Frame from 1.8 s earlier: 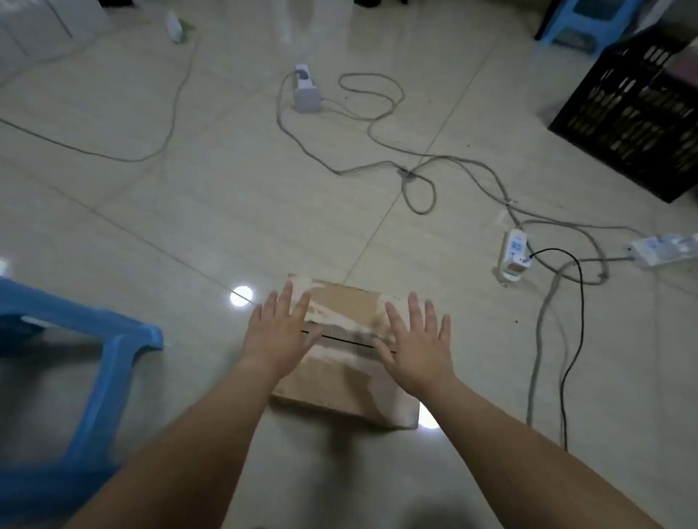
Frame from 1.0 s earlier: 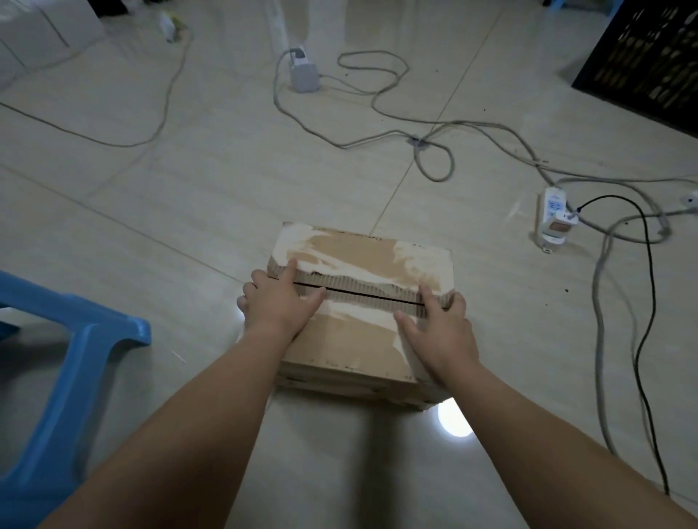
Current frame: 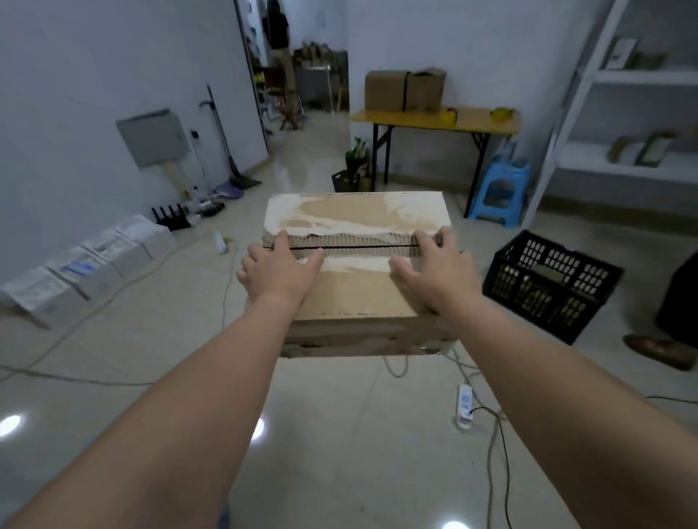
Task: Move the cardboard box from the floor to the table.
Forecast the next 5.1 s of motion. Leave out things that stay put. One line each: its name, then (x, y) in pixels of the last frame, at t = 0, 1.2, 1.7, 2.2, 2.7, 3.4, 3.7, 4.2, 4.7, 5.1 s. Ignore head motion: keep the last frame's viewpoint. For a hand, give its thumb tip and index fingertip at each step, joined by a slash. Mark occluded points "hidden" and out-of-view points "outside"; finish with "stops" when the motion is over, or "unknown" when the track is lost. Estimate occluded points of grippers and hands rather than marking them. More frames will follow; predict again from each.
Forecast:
worn cardboard box with torn white patches: (360, 270) (391, 135) (387, 106) (399, 99) (431, 90) (447, 86) (464, 83) (481, 74) (472, 72) (470, 73)
left hand: (319, 246)/(280, 231) (358, 121)/(337, 117) (367, 97)/(353, 95) (383, 91)/(372, 89) (416, 85)/(407, 84) (437, 80)/(428, 80) (453, 78)/(444, 78) (468, 73)/(459, 72) (461, 70)/(454, 70) (460, 72)/(453, 72)
right hand: (395, 255)/(417, 229) (415, 118)/(435, 104) (406, 96)/(420, 90) (415, 91)/(427, 88) (446, 84)/(455, 81) (460, 83)/(470, 82) (477, 79)/(485, 78) (492, 72)/(499, 70) (483, 71)/(489, 69) (480, 71)/(487, 71)

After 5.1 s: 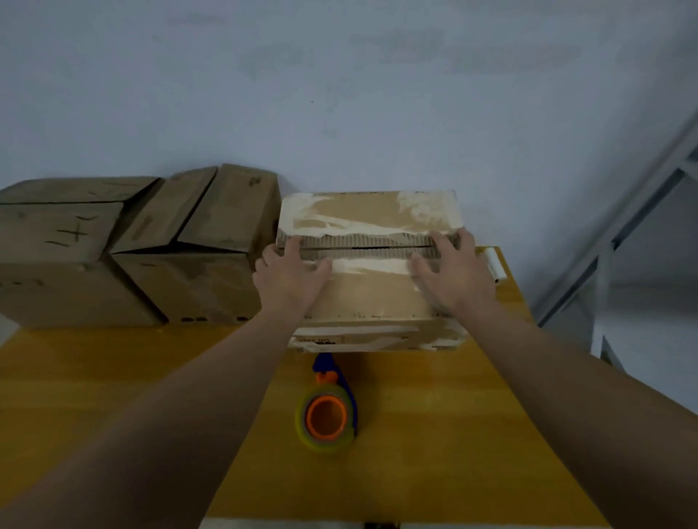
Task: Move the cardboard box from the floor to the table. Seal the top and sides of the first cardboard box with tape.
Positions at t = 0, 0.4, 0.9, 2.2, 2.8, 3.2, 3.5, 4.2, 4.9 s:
worn cardboard box with torn white patches: (372, 270) (369, 273) (361, 294) (359, 327) stops
blue and orange tape dispenser: (326, 408) (326, 408) (326, 408) (342, 464) (389, 336) (410, 8) (349, 34) (353, 175) (348, 295)
left hand: (326, 255)/(297, 236) (333, 257)/(307, 245) (329, 286)/(300, 269) (301, 435)/(300, 393) (367, 344)/(308, 235) unknown
right hand: (414, 251)/(434, 230) (401, 259)/(414, 239) (392, 283)/(407, 263) (365, 452)/(359, 429) (425, 339)/(432, 300) (423, 40)/outside (345, 73)/outside (354, 200)/(360, 147) (322, 300)/(308, 254)

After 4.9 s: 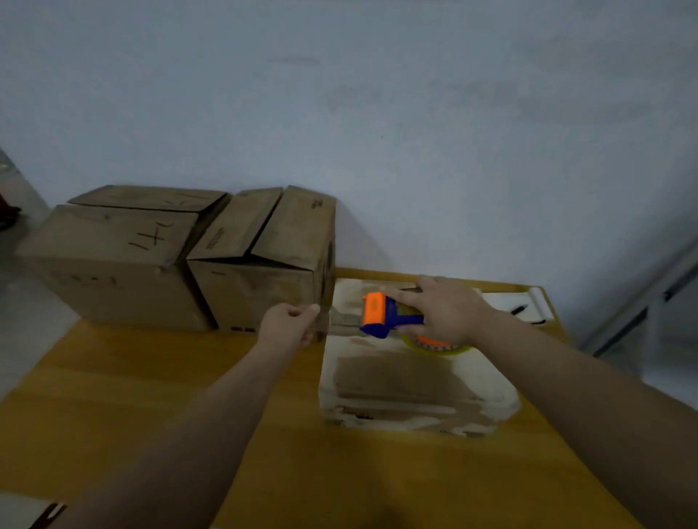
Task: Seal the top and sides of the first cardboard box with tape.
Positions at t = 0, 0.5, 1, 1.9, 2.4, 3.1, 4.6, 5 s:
worn cardboard box with torn white patches: (412, 362) (412, 362) (412, 362) (412, 362) (412, 362) (414, 353) (406, 350) (393, 355)
blue and orange tape dispenser: (412, 322) (384, 319) (379, 320) (375, 320) (378, 319) (452, 327) (506, 335) (497, 341)
left hand: (314, 304)/(308, 317) (313, 310)/(301, 323) (328, 325)/(325, 343) (342, 308)/(335, 310) (356, 359)/(344, 298) (412, 362)/(381, 314) (441, 351)/(405, 315) (438, 364)/(407, 322)
right hand: (392, 324)/(379, 278) (363, 317)/(354, 282) (357, 322)/(350, 289) (357, 323)/(349, 289) (355, 324)/(350, 285) (429, 331)/(420, 298) (487, 337)/(470, 306) (478, 346)/(462, 309)

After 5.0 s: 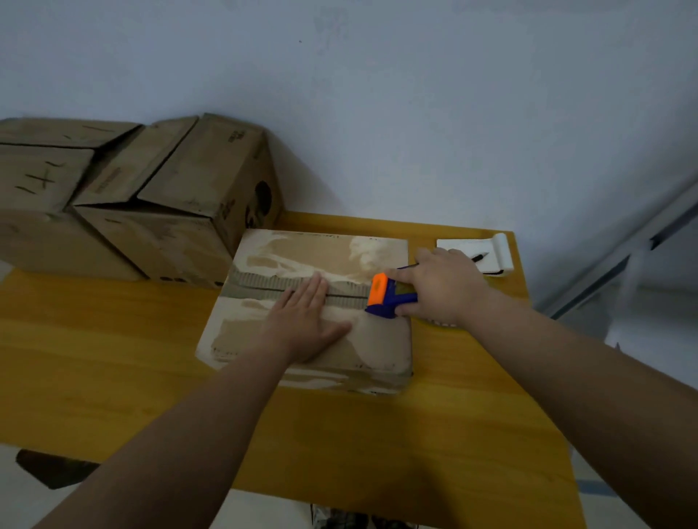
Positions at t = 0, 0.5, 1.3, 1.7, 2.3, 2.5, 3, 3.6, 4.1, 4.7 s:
worn cardboard box with torn white patches: (313, 309) (301, 314) (305, 312) (316, 304) (318, 308) (324, 308) (327, 314) (312, 316) (312, 329) (315, 333)
blue and orange tape dispenser: (412, 298) (425, 288) (452, 300) (503, 308) (484, 320) (469, 331) (493, 378) (414, 407) (411, 425) (411, 425)
left hand: (347, 321)/(324, 274) (367, 321)/(342, 274) (416, 323)/(380, 271) (418, 314)/(410, 273) (416, 305)/(407, 270) (421, 309)/(416, 278) (414, 333)/(415, 299) (356, 374)/(363, 327) (353, 392)/(365, 343) (329, 396)/(341, 359)
right hand: (388, 304)/(380, 261) (400, 299)/(385, 253) (432, 301)/(414, 264) (491, 322)/(472, 271) (465, 324)/(454, 297) (455, 328)/(463, 311) (484, 372)/(488, 364) (426, 393)/(441, 409) (365, 399)/(365, 411) (360, 383)/(365, 393)

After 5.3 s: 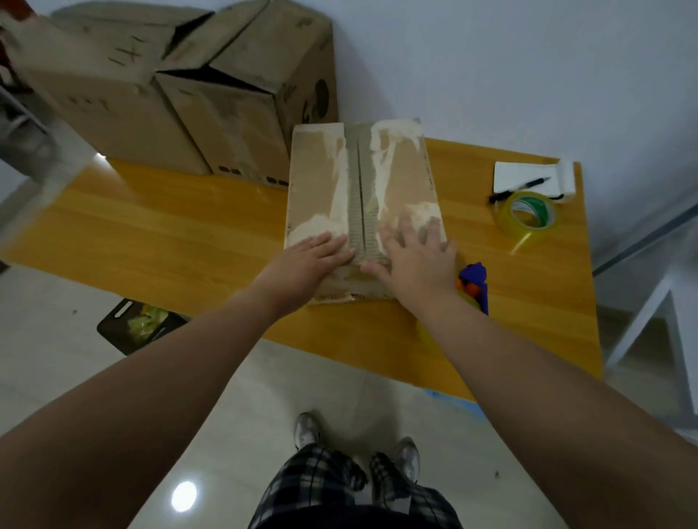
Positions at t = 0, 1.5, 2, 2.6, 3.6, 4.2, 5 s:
worn cardboard box with torn white patches: (365, 209) (348, 216) stops
blue and orange tape dispenser: (460, 302) (453, 320) (415, 302) (270, 311) (301, 258) (305, 261) (307, 261)
left hand: (331, 267)/(355, 242) (332, 271)/(360, 250) (345, 236)/(370, 283) (226, 266)/(222, 278) (228, 231)/(206, 245) (259, 246)/(244, 266) (212, 222)/(249, 237)
right hand: (362, 261)/(383, 220) (457, 337)/(481, 326) (426, 325)/(440, 272) (265, 335)/(277, 267) (278, 254)/(275, 203) (283, 258)/(283, 210) (288, 259)/(283, 215)

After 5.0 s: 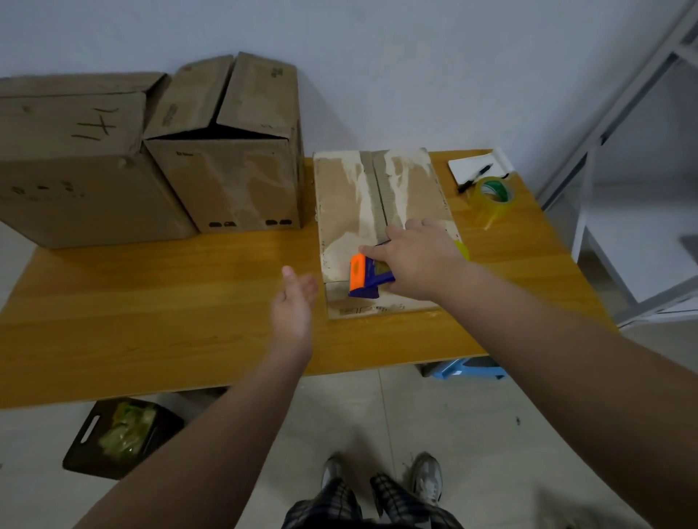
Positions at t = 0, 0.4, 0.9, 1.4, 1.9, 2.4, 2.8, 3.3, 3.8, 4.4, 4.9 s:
worn cardboard box with torn white patches: (384, 231) (384, 231) (384, 231) (384, 231) (384, 231) (384, 231) (384, 231) (386, 232) (393, 233) (405, 231) (405, 231)
blue and orange tape dispenser: (396, 273) (395, 274) (395, 272) (394, 274) (403, 268) (462, 266) (460, 267) (463, 268) (517, 258) (513, 263) (516, 258)
left hand: (289, 267)/(310, 274) (317, 291)/(306, 276) (337, 290)/(346, 234) (337, 284)/(346, 245) (340, 301)/(338, 255) (345, 303)/(334, 256) (359, 302)/(358, 255) (404, 314)/(395, 256) (393, 312)/(392, 256) (407, 316)/(418, 259) (449, 299)/(457, 249)
right hand: (378, 276)/(357, 239) (379, 278)/(357, 237) (376, 277)/(358, 241) (375, 278)/(354, 237) (388, 290)/(362, 236) (440, 275)/(420, 237) (440, 277)/(422, 242) (443, 280)/(422, 237) (498, 267)/(475, 226) (498, 266)/(478, 225) (508, 281)/(485, 228)

